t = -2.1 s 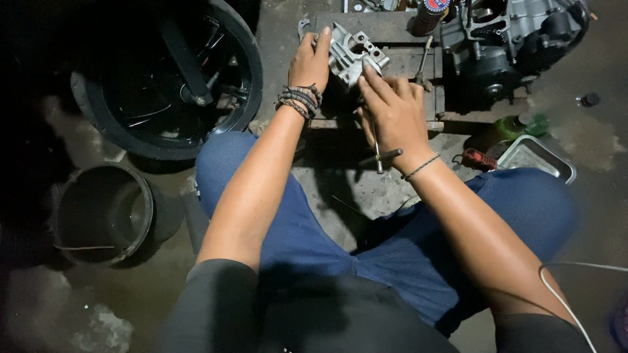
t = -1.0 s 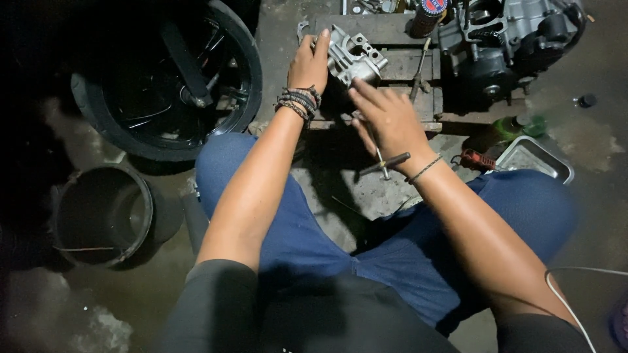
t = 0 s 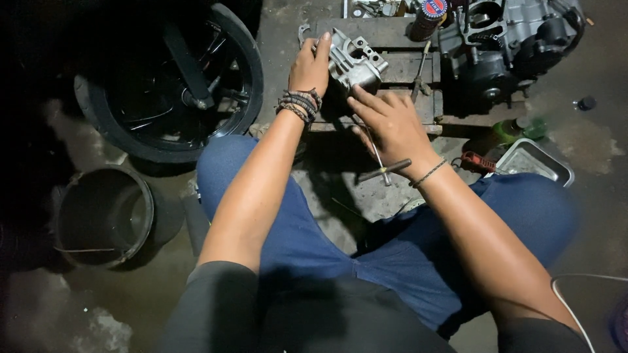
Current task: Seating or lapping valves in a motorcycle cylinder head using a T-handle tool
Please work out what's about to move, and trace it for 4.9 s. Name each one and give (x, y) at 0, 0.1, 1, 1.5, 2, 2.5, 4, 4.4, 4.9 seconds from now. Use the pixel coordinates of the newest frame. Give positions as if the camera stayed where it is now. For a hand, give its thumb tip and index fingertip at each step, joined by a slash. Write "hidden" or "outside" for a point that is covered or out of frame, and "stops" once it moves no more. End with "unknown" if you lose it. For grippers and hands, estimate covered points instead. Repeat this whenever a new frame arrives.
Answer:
metal T-handle tool: (383, 171) (390, 167) (395, 164) (387, 171) (391, 163) (408, 146) (406, 154) (400, 159) (416, 151)
right hand: (358, 127)/(351, 98) (359, 123)/(353, 97) (361, 122)/(353, 98) (363, 129)/(353, 102) (369, 121)/(366, 101) (366, 113)/(360, 103) (366, 120)/(359, 108) (374, 117)/(369, 101) (372, 116)/(362, 106)

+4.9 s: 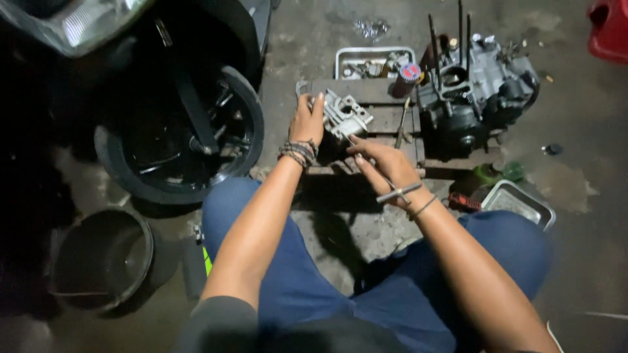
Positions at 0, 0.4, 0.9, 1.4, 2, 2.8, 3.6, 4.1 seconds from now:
metal T-handle tool: (398, 192) (389, 193) (394, 196) (392, 198) (387, 195) (384, 198) (393, 192) (392, 192)
left hand: (320, 89)/(310, 95) (335, 104)/(324, 95) stops
right hand: (359, 162)/(350, 154) (364, 157)/(359, 145) (358, 164)/(348, 155) (367, 163)/(362, 150) (356, 158)/(349, 147) stops

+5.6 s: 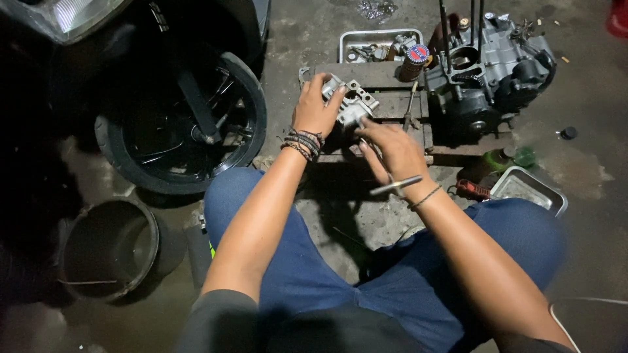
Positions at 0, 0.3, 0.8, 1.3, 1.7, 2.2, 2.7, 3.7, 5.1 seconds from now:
left hand: (342, 87)/(328, 77) (340, 86)/(328, 77) (342, 88)/(329, 78) (341, 86)/(328, 77) (341, 85)/(328, 76) (341, 86)/(327, 77) (341, 87)/(328, 78) (352, 88)/(330, 75) (353, 101)/(330, 79)

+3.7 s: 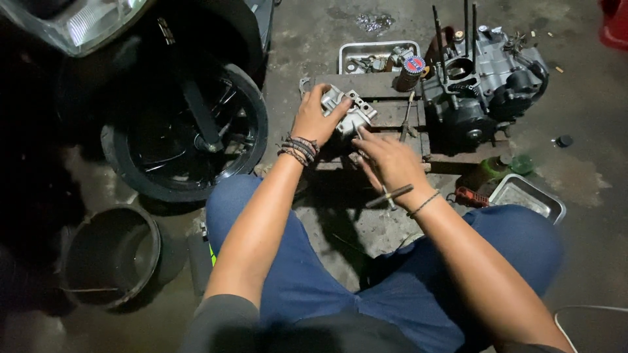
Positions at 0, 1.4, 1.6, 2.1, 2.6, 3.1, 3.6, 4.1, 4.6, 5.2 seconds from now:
left hand: (350, 98)/(329, 87) (352, 112)/(330, 91) (349, 112)/(328, 90) (346, 100)/(329, 89) (349, 116)/(329, 89) (345, 97)/(330, 90) (350, 115)/(329, 90) (349, 111)/(329, 91) (343, 107)/(329, 90) (345, 108)/(328, 90)
right hand: (363, 158)/(356, 143) (360, 160)/(357, 142) (366, 153)/(363, 127) (358, 162)/(354, 142) (362, 153)/(357, 128) (357, 156)/(357, 142) (363, 152)/(359, 134) (356, 159)/(351, 140) (363, 151)/(358, 128) (355, 158)/(350, 132)

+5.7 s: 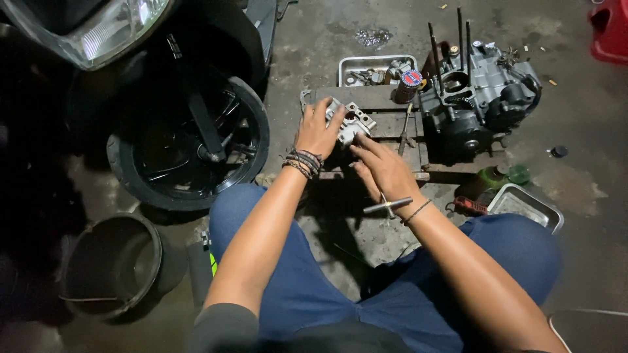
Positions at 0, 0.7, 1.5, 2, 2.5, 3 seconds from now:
left hand: (343, 108)/(331, 101) (349, 117)/(329, 100) (353, 124)/(327, 100) (334, 98)/(328, 99) (350, 115)/(330, 99) (340, 102)/(331, 100)

